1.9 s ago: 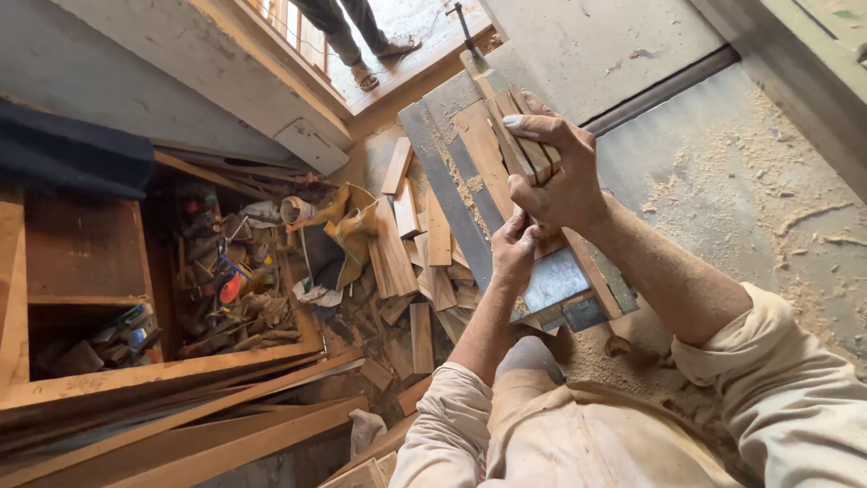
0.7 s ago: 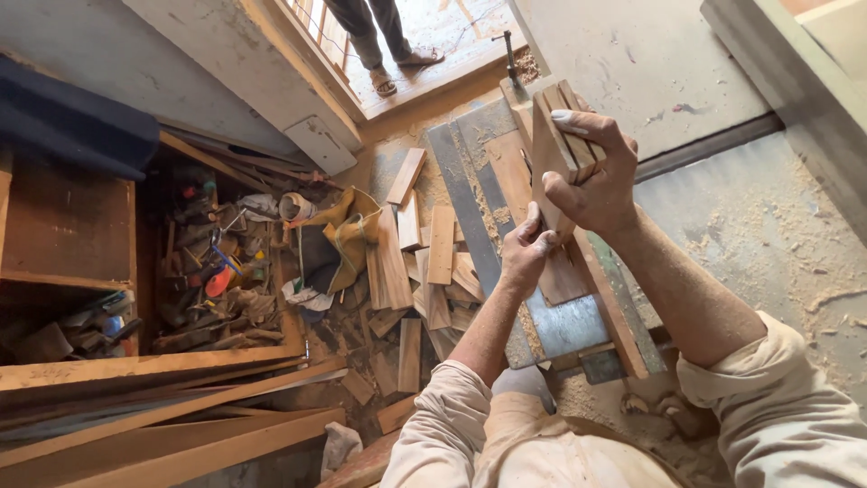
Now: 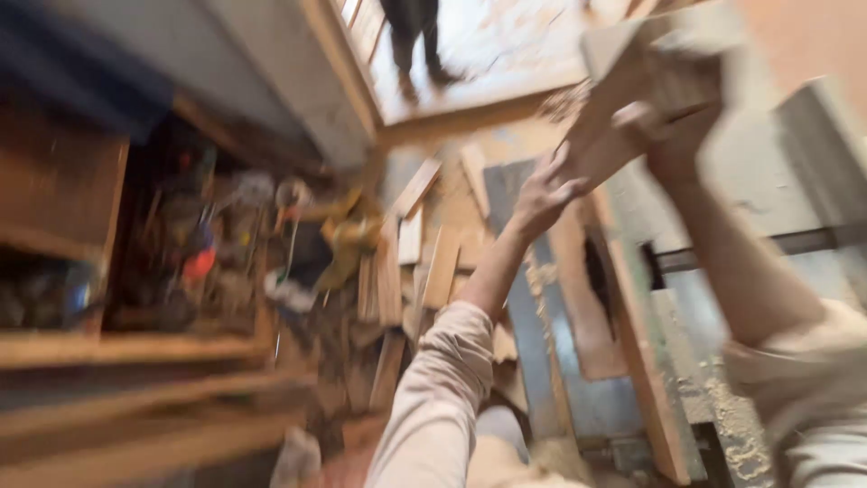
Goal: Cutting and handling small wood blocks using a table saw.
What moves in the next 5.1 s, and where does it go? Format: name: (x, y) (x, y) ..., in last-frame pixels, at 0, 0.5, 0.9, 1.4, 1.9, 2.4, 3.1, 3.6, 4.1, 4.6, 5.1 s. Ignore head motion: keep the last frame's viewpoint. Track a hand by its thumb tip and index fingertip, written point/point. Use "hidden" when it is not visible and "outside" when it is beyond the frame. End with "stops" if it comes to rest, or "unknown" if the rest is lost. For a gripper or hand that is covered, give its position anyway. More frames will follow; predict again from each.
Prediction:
short slotted wood block: (637, 102) (519, 323) (528, 425) (461, 295) stops
dark-grained wood block: hidden hidden outside outside outside outside (695, 370) (664, 334) (646, 300) (646, 279) (638, 261)
left hand: (586, 186)/(563, 145) (510, 440)/(488, 389) outside outside outside outside (639, 426)/(613, 375) (625, 375)/(601, 333) (609, 350)/(595, 315) (610, 339)/(600, 303) (605, 324)/(590, 289)
right hand: (626, 125)/(654, 83) (473, 364)/(472, 338) (509, 449)/(510, 447) (466, 451)/(460, 430) outside/(508, 479) outside (668, 413)/(730, 358) (651, 370)/(692, 334) (664, 333)/(688, 306) (651, 313)/(674, 284) (645, 295)/(676, 263)

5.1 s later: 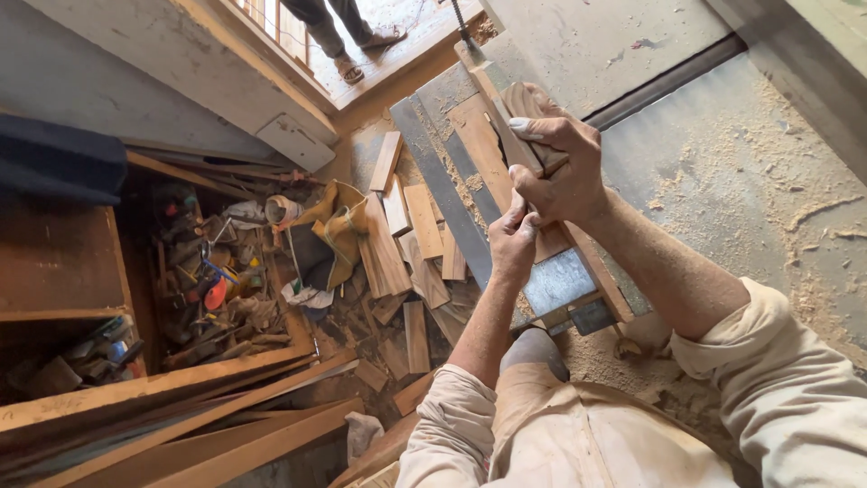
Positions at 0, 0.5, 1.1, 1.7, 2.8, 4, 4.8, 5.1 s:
dark-grained wood block: (528, 138) (531, 126) (509, 85) (541, 53) (550, 165) (528, 165) (524, 147) (536, 136)
left hand: (539, 212)/(522, 186) (532, 200)/(518, 173) (509, 149)/(503, 132) (492, 114)/(408, 30) (557, 243)/(542, 217) (550, 239)/(557, 233) (539, 220)/(540, 203) (537, 214)/(523, 189)
right hand: (520, 163)/(523, 121) (514, 144)/(518, 105) (481, 84)/(484, 43) (540, 34)/outside (551, 202)/(547, 162) (547, 203)/(542, 157) (532, 175)/(528, 130) (526, 163)/(527, 121)

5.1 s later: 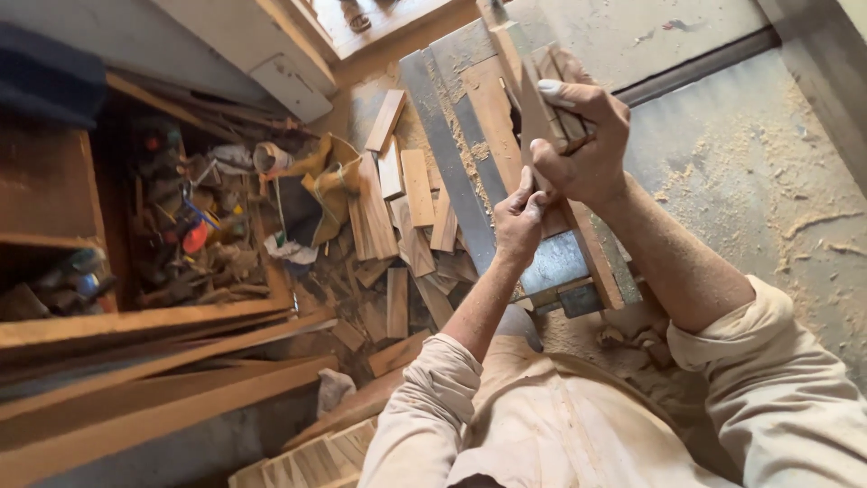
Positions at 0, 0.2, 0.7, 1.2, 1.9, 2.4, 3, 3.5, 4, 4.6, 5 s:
dark-grained wood block: (551, 111) (559, 105) (561, 98) (559, 67) (591, 57) (524, 298) (410, 121) stops
long knotted wood block: hidden hidden hidden hidden hidden outside outside (442, 373) (633, 249) (593, 138) (583, 125)
left hand: (541, 194)/(530, 166) (543, 187)/(529, 163) (542, 174)/(525, 153) (528, 138)/(518, 117) (509, 161)/(432, 92) (450, 404)/(425, 399) (368, 456)/(338, 448) outside/(279, 457) (528, 293)/(524, 269) (575, 227)/(559, 195) (566, 210)/(548, 181)
right hand: (545, 136)/(554, 90) (542, 131)/(553, 81) (537, 117)/(551, 63) (518, 65)/(532, 9) (489, 50)/(486, 17) (490, 325)/(488, 324) (454, 325)/(447, 315) (469, 389)/(460, 353) (592, 263)/(630, 200) (557, 189)/(598, 120) (546, 159)/(616, 54)

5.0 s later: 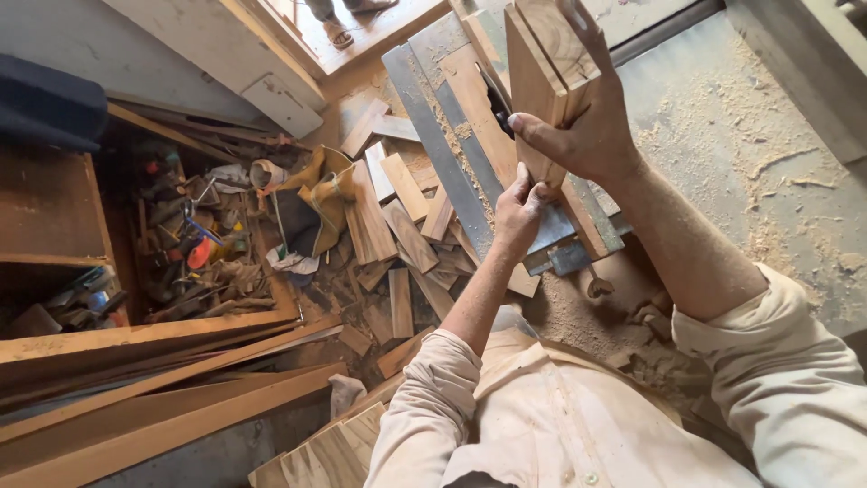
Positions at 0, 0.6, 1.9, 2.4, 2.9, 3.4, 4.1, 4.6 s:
long knotted wood block: (546, 88) (534, 77) (522, 51) (518, 40) (508, 20) outside outside (586, 191)
left hand: (546, 181)/(527, 157) (540, 171)/(525, 149) (527, 150)/(509, 133) (523, 139)/(513, 120) (516, 128)/(502, 112) (504, 102)/(493, 86) (474, 29)/outside (559, 215)/(611, 234)
right hand: (515, 120)/(563, 13) (524, 113)/(555, 18) (514, 81)/outside (508, 67)/outside (501, 51)/outside (483, 14)/outside outside (565, 145)/(535, 66)

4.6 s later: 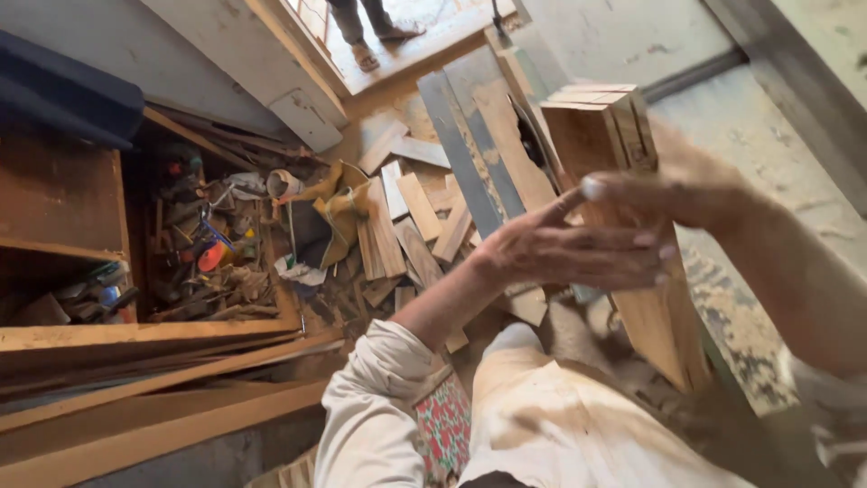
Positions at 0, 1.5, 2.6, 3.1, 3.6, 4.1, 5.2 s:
long knotted wood block: (630, 224) (567, 124) (552, 87) (550, 72) (535, 37) (511, 9) (434, 189)
left hand: (589, 246)/(645, 269) (559, 216)/(545, 188) (549, 186)/(532, 164) (544, 176)/(528, 153) (529, 145)/(517, 125) (494, 90)/(450, 45) outside
right hand: (615, 178)/(582, 102) (573, 141)/(592, 69) (551, 104)/(571, 29) (542, 89)/(562, 15) (526, 44)/outside (506, 29)/outside (411, 334)/(407, 319)

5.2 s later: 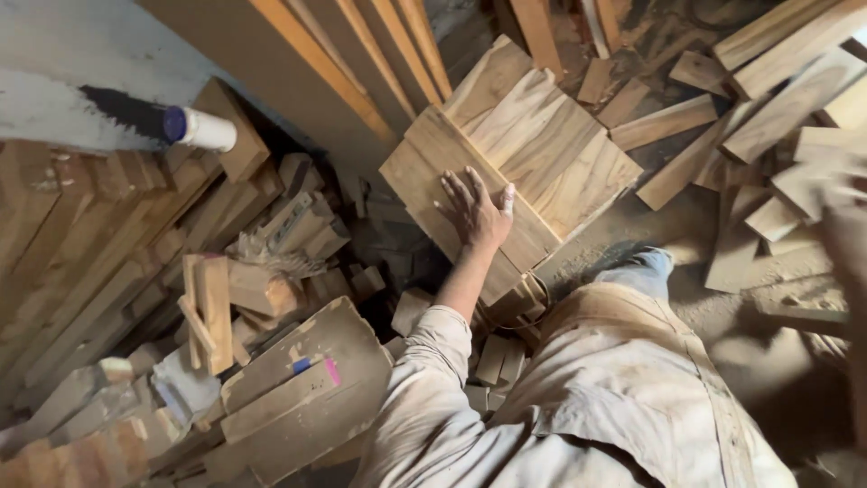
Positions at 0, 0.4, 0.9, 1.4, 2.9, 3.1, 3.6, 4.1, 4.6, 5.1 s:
long tan wood block: (481, 187) (473, 164) (606, 220) outside outside outside outside outside outside outside
left hand: (514, 186)/(464, 164) (549, 180)/(525, 160) (564, 229)/(547, 214) outside outside outside outside outside outside outside
right hand: (776, 190)/(796, 175) (551, 279)/(553, 214) (676, 298)/(659, 264) outside unknown

